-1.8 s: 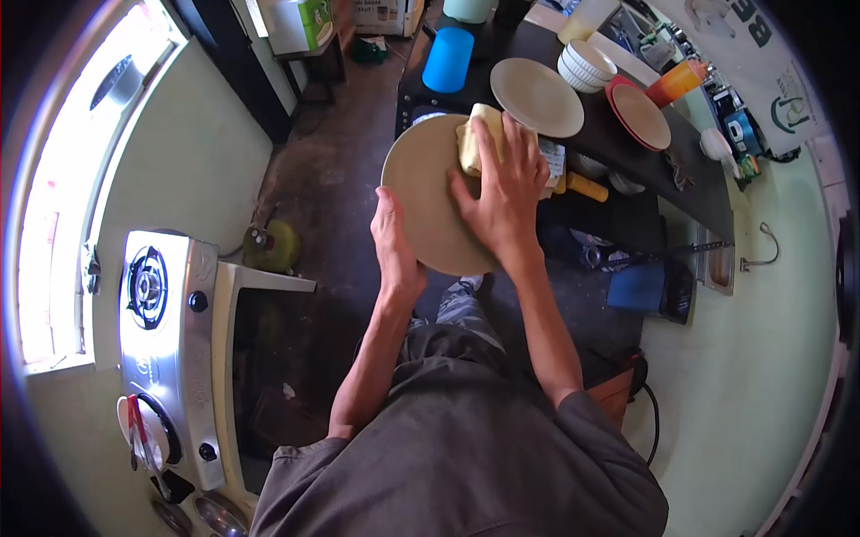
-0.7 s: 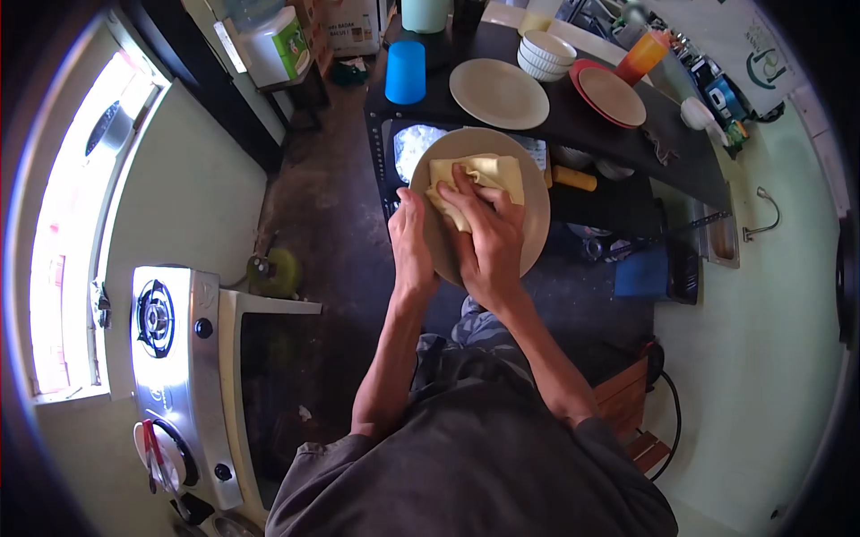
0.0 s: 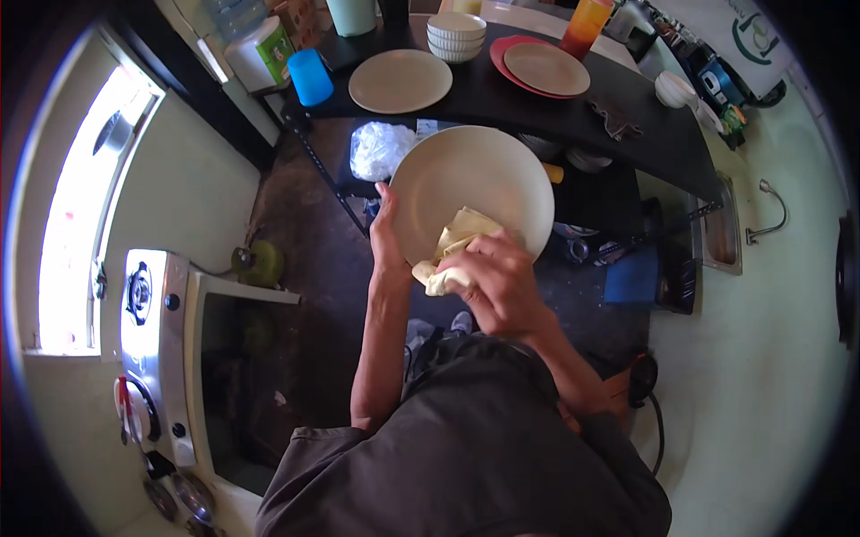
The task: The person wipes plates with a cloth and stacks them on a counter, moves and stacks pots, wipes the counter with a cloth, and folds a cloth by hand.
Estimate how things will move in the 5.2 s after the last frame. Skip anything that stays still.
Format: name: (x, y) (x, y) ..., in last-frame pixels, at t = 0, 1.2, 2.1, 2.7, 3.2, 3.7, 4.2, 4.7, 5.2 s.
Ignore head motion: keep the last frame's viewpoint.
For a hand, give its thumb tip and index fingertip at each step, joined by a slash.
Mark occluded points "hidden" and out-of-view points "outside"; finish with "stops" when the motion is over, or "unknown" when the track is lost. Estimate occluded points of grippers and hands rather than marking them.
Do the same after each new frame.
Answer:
beige plate: (470, 201) (532, 237) (556, 265) (552, 265) (520, 253) (457, 253) (396, 244) (378, 204) (366, 237)
yellow cloth: (457, 250) (564, 228) (643, 265) (560, 232) (528, 300) (596, 257) (415, 279) (487, 284) (370, 337)
left hand: (377, 183)/(420, 175) (462, 200)/(496, 197) (503, 211)/(531, 215) (498, 213)/(526, 223) (458, 212)/(489, 219) (389, 227)/(419, 223) (327, 228)/(358, 224) (299, 179)/(343, 172) (323, 200)/(346, 196)
right hand: (455, 280)/(450, 268) (555, 256)/(556, 232) (678, 249)/(660, 237) (534, 257)/(537, 228) (531, 330)/(514, 319) (609, 222)/(596, 220) (418, 288)/(415, 281) (502, 210)/(470, 216) (376, 276)/(390, 252)

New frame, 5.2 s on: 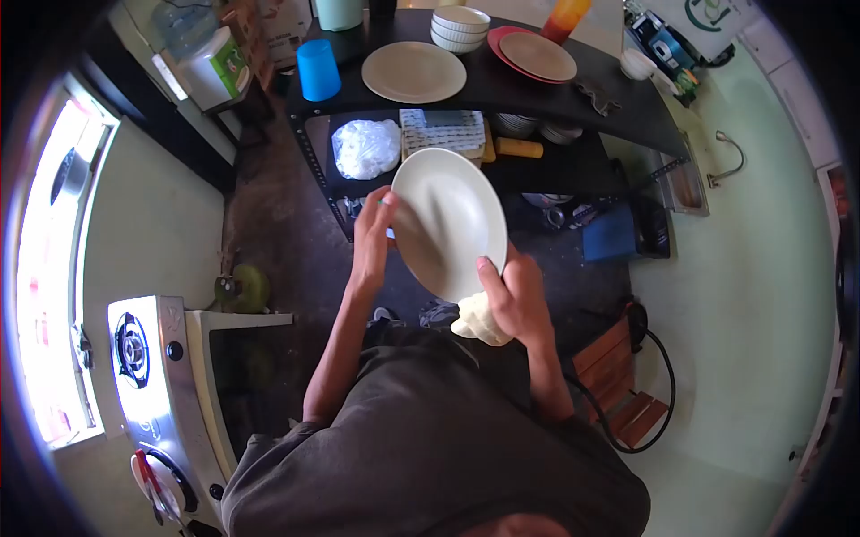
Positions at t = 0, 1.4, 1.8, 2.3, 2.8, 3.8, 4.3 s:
beige plate: (449, 224) (381, 320) (368, 308) (355, 309) (338, 322) (331, 304) (355, 269)
yellow cloth: (482, 320) (429, 297) (404, 361) (352, 278) (353, 283) (411, 310) (414, 344)
left hand: (390, 193)/(398, 188) (377, 259)/(403, 235) (377, 237)/(412, 223) (362, 243)/(396, 229) (358, 245)/(401, 228) (360, 230)/(411, 218) (352, 224)/(412, 209)
right hand: (482, 258)/(481, 234) (420, 318)/(437, 291) (424, 377)/(422, 373) (354, 321)/(360, 321) (365, 297)/(354, 281) (412, 330)/(409, 314) (429, 363)/(413, 334)

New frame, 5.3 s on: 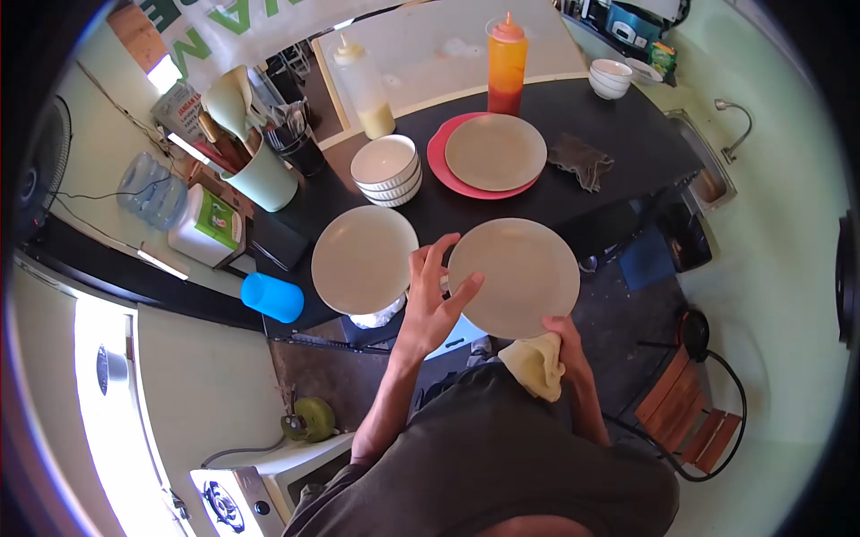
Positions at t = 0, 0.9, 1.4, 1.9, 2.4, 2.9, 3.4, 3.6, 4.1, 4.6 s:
beige plate: (513, 278) (487, 234) (474, 222) stops
yellow cloth: (533, 364) (509, 312) (497, 304) (508, 305) (525, 305) (547, 265) (435, 222) (346, 219) (336, 250) (340, 235)
left hand: (478, 274)/(455, 237) (470, 265)/(458, 246) (455, 255)/(445, 226) (458, 273)/(444, 238) (454, 272)/(444, 249) (462, 270)/(448, 246) (338, 297)/(337, 303) (333, 307)/(325, 314) (342, 299)/(341, 292) (345, 300)/(342, 293)
right hand: (545, 317)/(536, 292) (511, 264)/(500, 256) (481, 266)/(479, 257) (490, 266)/(484, 268) (497, 277)/(498, 289) (533, 230)/(529, 243) (440, 224)/(438, 178) (356, 228)/(338, 200) (333, 267)/(323, 250) (351, 252)/(335, 223)

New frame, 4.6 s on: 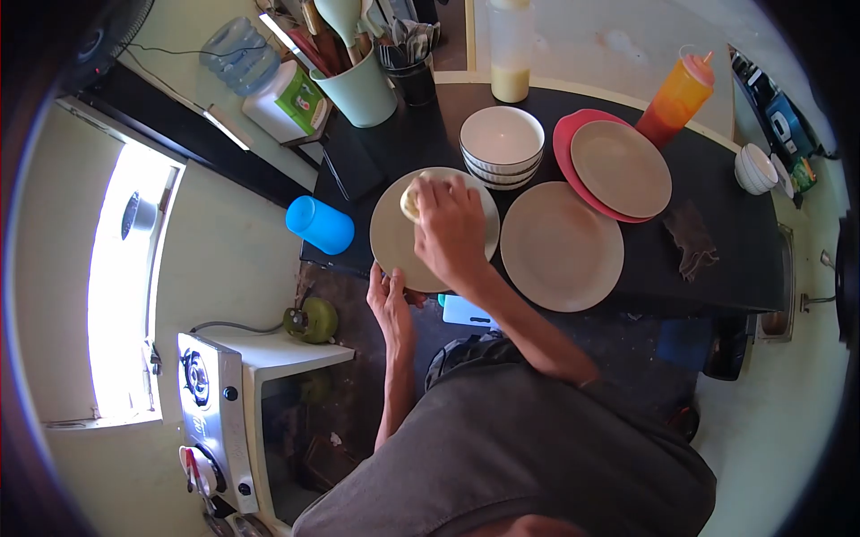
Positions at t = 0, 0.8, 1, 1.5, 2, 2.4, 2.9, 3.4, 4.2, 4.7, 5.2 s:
beige plate: (562, 247) (562, 247) (562, 247) (562, 247) (562, 247) (562, 247) (562, 247) (553, 275) (424, 245) (432, 226) (432, 225)
yellow cloth: (419, 200) (413, 204) (428, 208) (400, 262) (480, 345) (586, 370) (630, 336) (637, 307) (609, 296) (610, 296) (667, 272)
left hand: (396, 265)/(395, 254) (401, 268)/(391, 251) (401, 270)/(383, 250) (407, 277)/(385, 249) (402, 333)/(402, 311) (458, 379)/(466, 365) (537, 281)/(539, 295) (516, 307)/(525, 320) (403, 290)/(425, 300) (414, 270)/(432, 309) (561, 263)/(563, 292)
right hand: (424, 223)/(419, 186) (420, 220)/(409, 188) (409, 221)/(403, 193) (410, 273)/(393, 256) (486, 340)/(482, 306) (624, 327)/(602, 343) (623, 288)/(621, 316) (624, 258)/(619, 281) (589, 255)/(589, 280) (588, 255)/(582, 282) (657, 232)/(661, 216)

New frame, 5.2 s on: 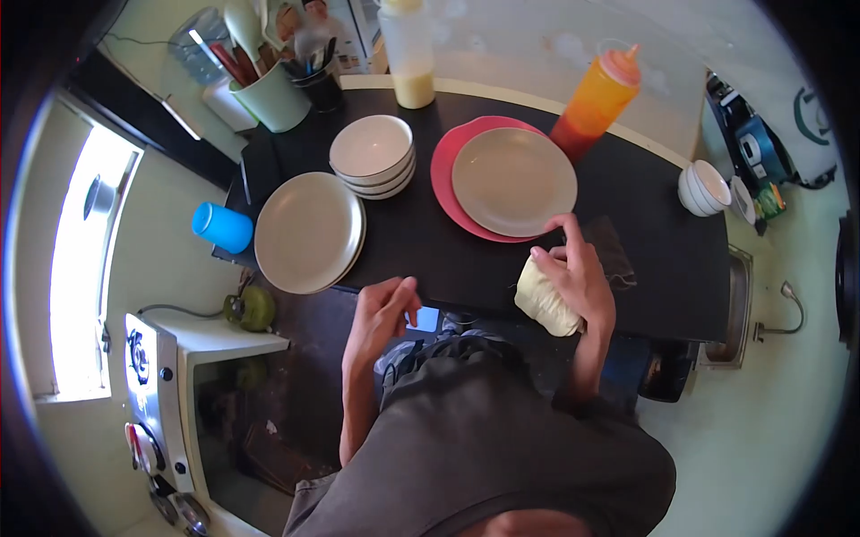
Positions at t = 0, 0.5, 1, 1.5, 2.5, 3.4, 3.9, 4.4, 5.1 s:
beige plate: (513, 181) (509, 172) (521, 180) (531, 160) (566, 191) (480, 338) (400, 467) (322, 468) (183, 412)
yellow cloth: (547, 295) (556, 250) (561, 251) (567, 242) (591, 278) (548, 428) (447, 477) (317, 449) (153, 428)
left hand: (410, 278)/(416, 307) (465, 215)/(450, 227) (446, 214)/(439, 224) (443, 216)/(438, 224) (504, 253)/(512, 265) (421, 332)/(452, 314) (352, 453)/(382, 432) (292, 465)/(312, 443) (156, 435)/(170, 410)
right hand: (536, 251)/(549, 233) (551, 199)/(557, 218) (570, 200)/(575, 212) (567, 164)/(581, 179) (624, 212)/(612, 222) (605, 429)/(570, 402) (454, 479)/(457, 479) (326, 453)/(311, 445) (159, 435)/(146, 428)

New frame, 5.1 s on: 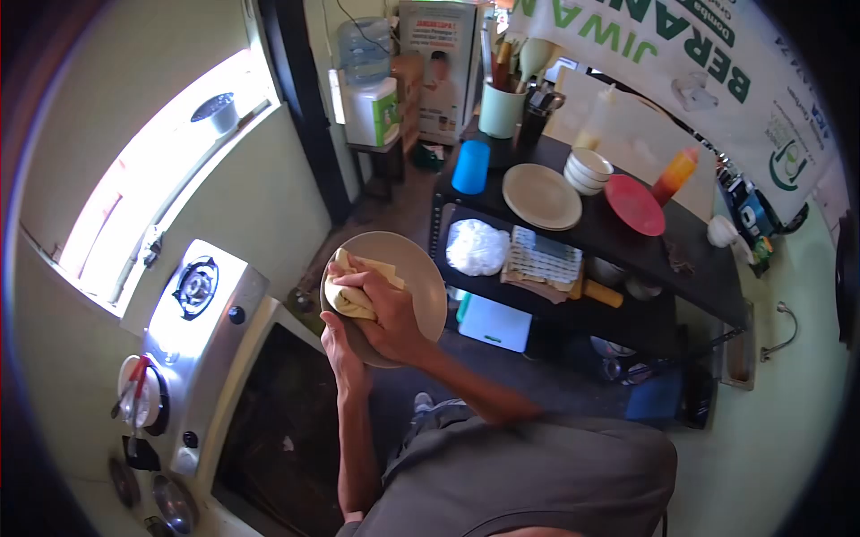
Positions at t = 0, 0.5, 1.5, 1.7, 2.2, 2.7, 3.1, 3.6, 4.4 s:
beige plate: (384, 298) (309, 304) (346, 433) (346, 457) (342, 449) (361, 481) (362, 485) (363, 491) (348, 477)
yellow cloth: (359, 285) (279, 312) (297, 467) (300, 427) (347, 486) outside (379, 487) (326, 488) outside
left hand: (319, 313)/(350, 296) (240, 320)/(274, 301) (290, 382)/(332, 391) (288, 401)/(331, 410) (286, 392)/(329, 403) (317, 421)/(359, 439) (313, 435)/(352, 443) (321, 430)/(360, 454) (302, 422)/(344, 437)
right hand: (350, 305)/(344, 281) (282, 334)/(270, 316) (313, 489)/(293, 456) (317, 445)/(286, 423) (355, 504)/(338, 490) outside (368, 486)/(365, 470) (322, 505)/(309, 491) (430, 525)/(414, 519)

